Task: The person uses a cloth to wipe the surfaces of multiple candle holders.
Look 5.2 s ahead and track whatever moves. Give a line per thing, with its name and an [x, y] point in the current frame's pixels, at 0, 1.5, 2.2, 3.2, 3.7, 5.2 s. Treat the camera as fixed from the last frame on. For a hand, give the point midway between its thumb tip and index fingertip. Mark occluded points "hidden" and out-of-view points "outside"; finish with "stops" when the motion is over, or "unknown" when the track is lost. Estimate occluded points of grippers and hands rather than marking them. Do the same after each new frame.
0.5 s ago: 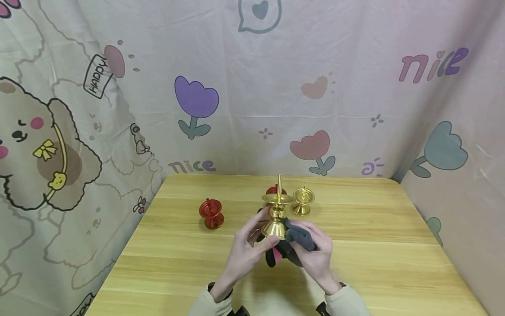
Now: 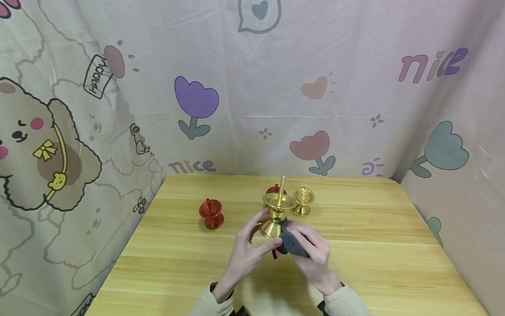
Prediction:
gold candle holder: [276, 213] [272, 217] [252, 207] [248, 197] [245, 200] [246, 201]
gray and pink cloth: [292, 242] [292, 243] [305, 247] stops
left hand: [271, 224] [270, 228] [250, 214] [245, 204] [244, 208] [204, 218]
right hand: [287, 235] [284, 235] [307, 233] stops

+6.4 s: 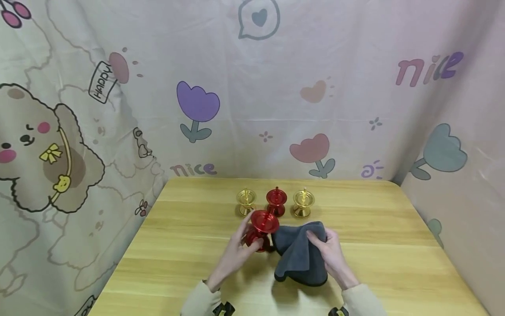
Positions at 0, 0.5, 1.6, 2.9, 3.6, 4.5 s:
red candle holder: [262, 230] [271, 238] [276, 246] [278, 245] [277, 243] [278, 237]
left hand: [254, 227] [267, 237] [275, 242] [277, 242] [274, 239] [273, 234]
right hand: [303, 233] [289, 229] [287, 231] [291, 228] [289, 235] [288, 235]

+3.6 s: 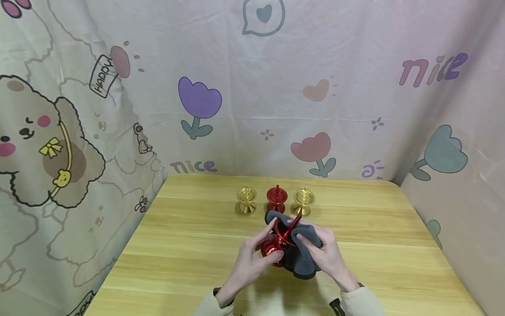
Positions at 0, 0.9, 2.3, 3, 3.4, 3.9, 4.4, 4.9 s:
red candle holder: [279, 241] [279, 236] [284, 233] [285, 233] [285, 233] [286, 234] stops

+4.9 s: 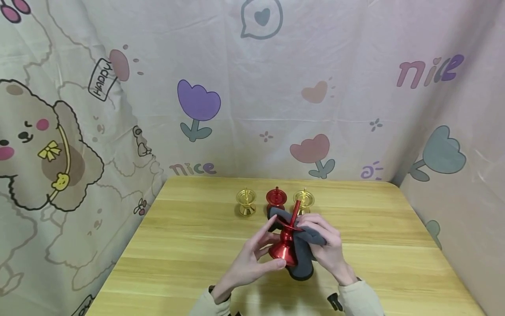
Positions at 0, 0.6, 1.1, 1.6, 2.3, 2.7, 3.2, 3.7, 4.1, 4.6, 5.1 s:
gray and pink cloth: [302, 245] [301, 246] [300, 246] [300, 246] [302, 246] [298, 248] [298, 251] stops

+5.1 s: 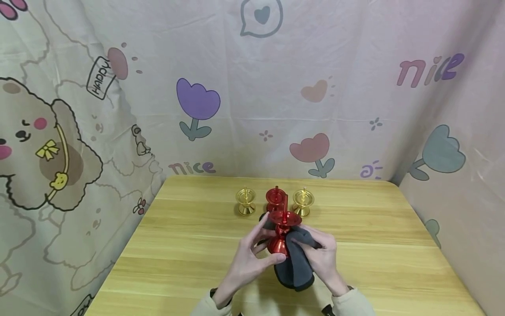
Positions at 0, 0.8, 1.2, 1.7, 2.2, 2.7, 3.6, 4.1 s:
red candle holder: [282, 230] [280, 234] [282, 231] [282, 229] [285, 228] [283, 230] [281, 235] [274, 223]

